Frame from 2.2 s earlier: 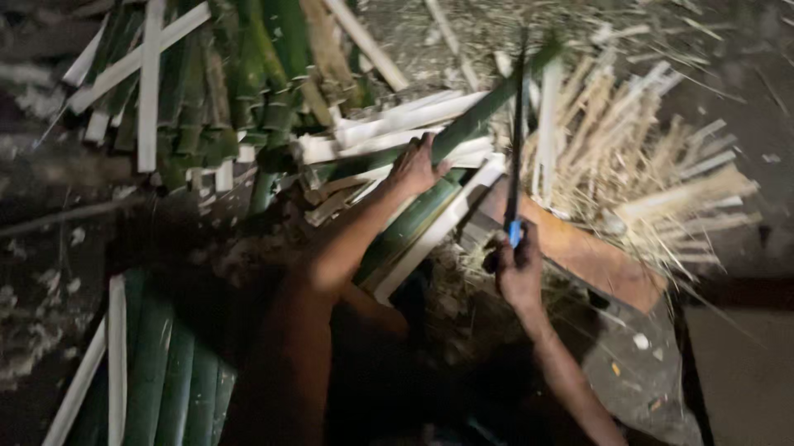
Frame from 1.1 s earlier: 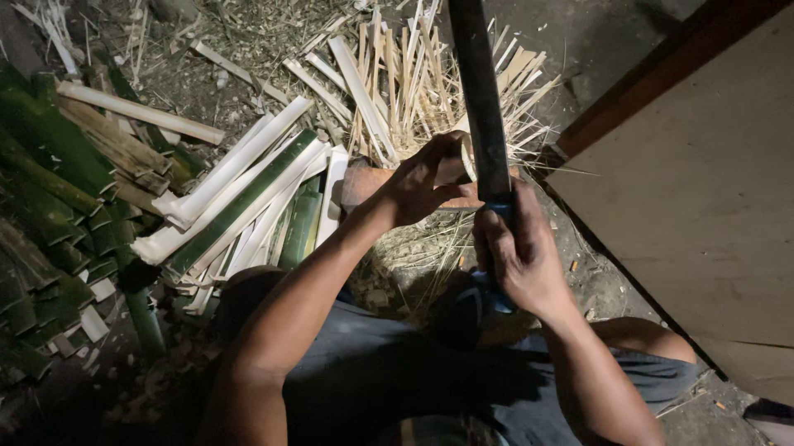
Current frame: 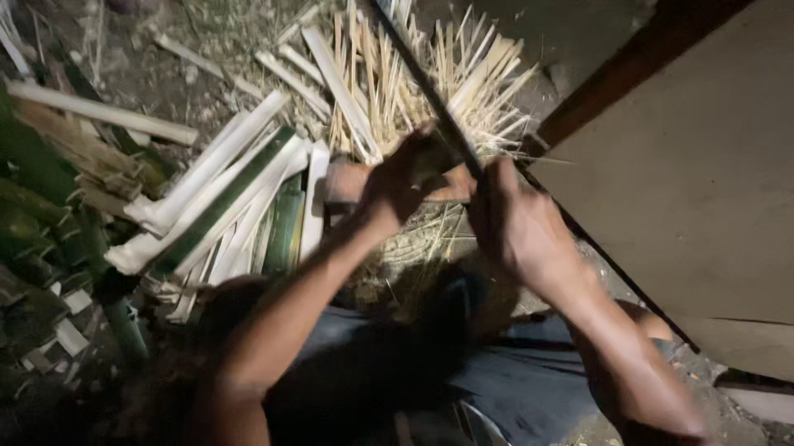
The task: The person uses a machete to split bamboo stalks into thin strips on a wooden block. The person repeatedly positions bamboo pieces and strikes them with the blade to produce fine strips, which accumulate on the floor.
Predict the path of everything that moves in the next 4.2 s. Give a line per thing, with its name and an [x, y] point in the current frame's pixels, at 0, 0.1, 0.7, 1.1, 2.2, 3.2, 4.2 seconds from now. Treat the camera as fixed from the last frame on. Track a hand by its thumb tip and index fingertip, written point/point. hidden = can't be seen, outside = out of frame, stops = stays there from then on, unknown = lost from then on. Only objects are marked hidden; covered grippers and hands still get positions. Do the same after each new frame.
machete with blue handle: [428, 93] [436, 96] [418, 157] [409, 185] [365, 174] [359, 178] [374, 204]
green bamboo section: [434, 159] [434, 171] [416, 150] [401, 167] [314, 136] [307, 152] [312, 133]
left hand: [446, 191]/[423, 138] [428, 179]/[395, 126] [400, 64]/[374, 81] [369, 93]/[351, 130] [283, 77]/[294, 71] [264, 99]/[278, 108] [298, 84]/[310, 94]
right hand: [486, 215]/[504, 194] [484, 210]/[505, 187] [452, 187]/[463, 166] [423, 210]/[432, 197] [368, 233]/[370, 228] [381, 224]/[384, 225] [383, 224]/[391, 220]

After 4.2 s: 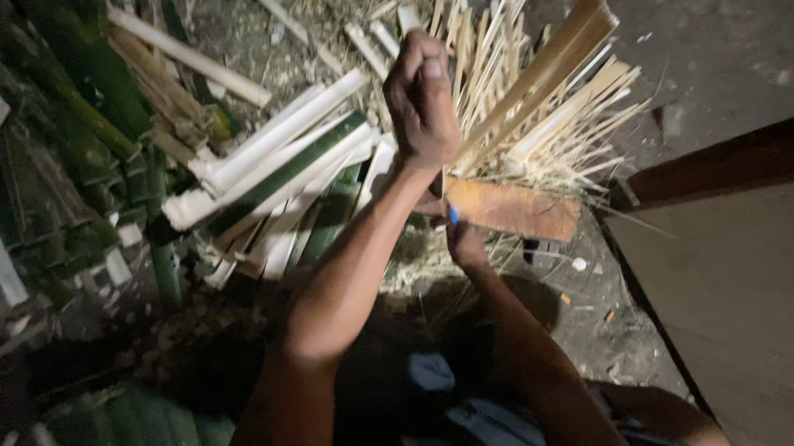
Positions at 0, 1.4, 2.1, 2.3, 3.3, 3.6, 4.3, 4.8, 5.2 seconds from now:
machete with blue handle: [445, 196] [466, 151] [439, 151] [460, 196] [463, 170] [445, 147] [465, 205] [483, 207] [479, 212]
green bamboo section: [428, 130] [436, 157] [421, 151] [415, 152] [445, 152] [430, 156] [408, 94] [480, 81] [438, 110]
left hand: [430, 72]/[436, 83] [464, 121]/[456, 105] [417, 87]/[416, 75] [386, 79]/[387, 55] [462, 108]/[434, 97] [445, 100]/[410, 89] [433, 126]/[417, 113] [465, 122]/[458, 102] [458, 113]/[449, 105]
right hand: [450, 219]/[459, 216] [485, 255]/[473, 263] [447, 244]/[444, 247] [463, 275]/[465, 247] [473, 244]/[465, 255] [460, 240]/[448, 245] [473, 251]/[467, 262] [491, 252]/[480, 267] [481, 257]/[480, 266]

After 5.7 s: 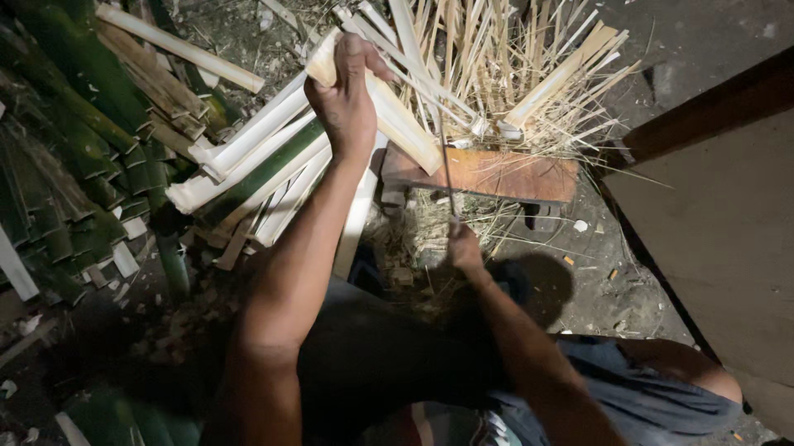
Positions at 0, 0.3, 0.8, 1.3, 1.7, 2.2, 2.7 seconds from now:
machete with blue handle: [447, 167] [428, 132] [440, 171] [443, 167] [444, 162] [447, 172] [389, 161]
green bamboo section: [387, 111] [392, 119] [405, 100] [405, 106] [378, 88] [364, 90] [304, 89]
left hand: [353, 48]/[374, 61] [370, 67]/[397, 91] [433, 95]/[397, 32] [429, 83]/[396, 54] [394, 73]/[358, 53] [404, 120]/[389, 108] [362, 178]/[333, 156]
right hand: [448, 219]/[448, 228] [461, 223]/[456, 235] [460, 223]/[458, 237] [448, 219]/[448, 230] [445, 211]/[444, 218] [457, 224]/[455, 244] [419, 215]/[419, 232]

